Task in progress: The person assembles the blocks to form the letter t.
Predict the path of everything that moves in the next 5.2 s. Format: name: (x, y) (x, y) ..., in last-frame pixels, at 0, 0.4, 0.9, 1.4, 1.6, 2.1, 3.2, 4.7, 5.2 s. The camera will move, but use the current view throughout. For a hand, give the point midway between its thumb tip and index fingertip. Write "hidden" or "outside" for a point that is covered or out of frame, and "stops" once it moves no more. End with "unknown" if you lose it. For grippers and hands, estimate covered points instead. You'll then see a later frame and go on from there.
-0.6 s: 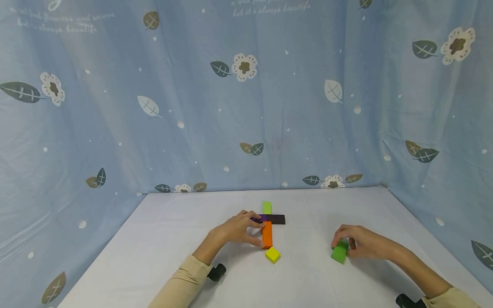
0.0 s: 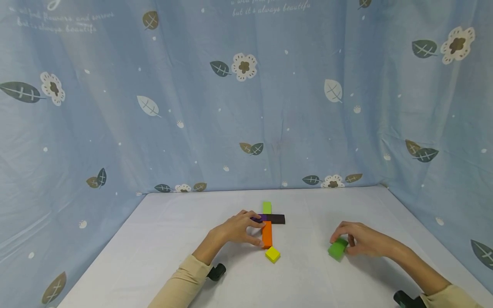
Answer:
green rectangular block: (338, 249) (336, 247) (333, 246) (330, 248) (329, 248) (325, 250) (317, 252) (303, 255) (301, 258)
right hand: (340, 250) (338, 248) (335, 249) (331, 252) (330, 252) (326, 254) (316, 257) (303, 260) (299, 262)

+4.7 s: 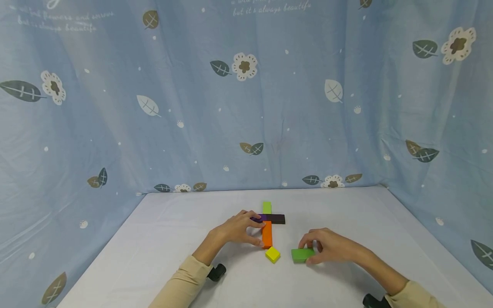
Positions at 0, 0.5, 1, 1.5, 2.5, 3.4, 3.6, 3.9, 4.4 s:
green rectangular block: (303, 255) (301, 257) (297, 259) (293, 259) stops
right hand: (303, 260) (299, 262) (295, 263) (291, 264) (291, 264) (292, 266) (292, 266) (291, 266) (288, 263)

